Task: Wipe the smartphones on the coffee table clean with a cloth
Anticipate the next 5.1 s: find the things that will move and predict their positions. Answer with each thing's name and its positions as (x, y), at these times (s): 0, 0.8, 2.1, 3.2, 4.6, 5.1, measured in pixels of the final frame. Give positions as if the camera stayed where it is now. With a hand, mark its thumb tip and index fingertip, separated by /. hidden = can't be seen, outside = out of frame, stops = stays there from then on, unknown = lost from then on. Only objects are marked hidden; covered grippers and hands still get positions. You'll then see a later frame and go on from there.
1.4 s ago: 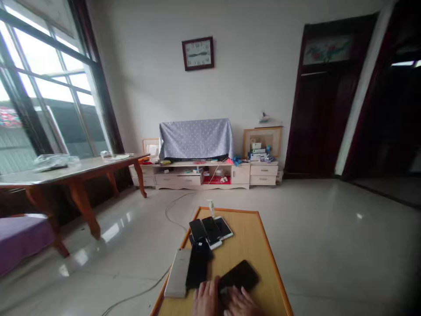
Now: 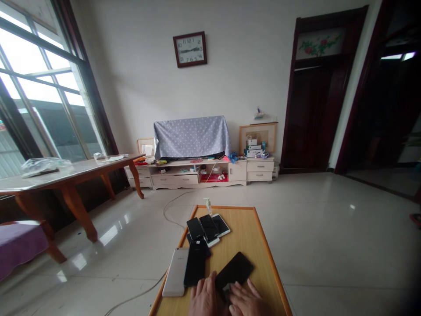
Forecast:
small white cloth: (228, 289) (227, 280) (227, 263) (225, 273) (244, 266) (239, 269)
left hand: (225, 309)/(215, 274) (220, 306)/(215, 274) (221, 305)/(215, 272) (218, 303)/(214, 273) (220, 307)/(215, 274) (221, 307)/(215, 274)
right hand: (230, 309)/(225, 299) (229, 296)/(224, 283) (226, 276)/(221, 262) (225, 289)/(221, 275) (245, 281)/(241, 271) (239, 285)/(236, 275)

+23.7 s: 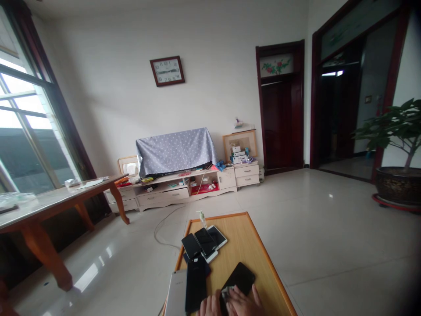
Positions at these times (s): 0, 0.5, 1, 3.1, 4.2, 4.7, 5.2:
black smartphone: hidden hidden (241, 288) (250, 283) (248, 282) stops
small white cloth: hidden (231, 291) (242, 294) (245, 285) (240, 277) hidden hidden

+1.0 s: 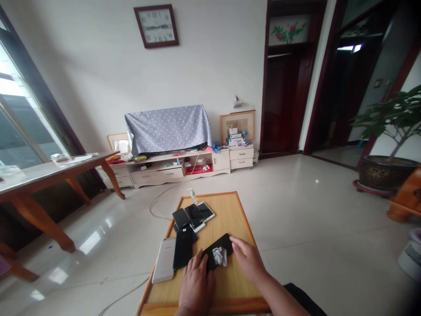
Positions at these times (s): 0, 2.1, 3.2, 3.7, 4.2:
black smartphone: (218, 252) (227, 249) stops
small white cloth: (220, 256) (224, 250) (220, 244) hidden hidden
left hand: (207, 274)/(207, 256) (221, 254)/(224, 253) (222, 254)/(221, 243) unknown
right hand: (233, 244)/(229, 238) (242, 263)/(234, 242) (241, 261)/(233, 241) stops

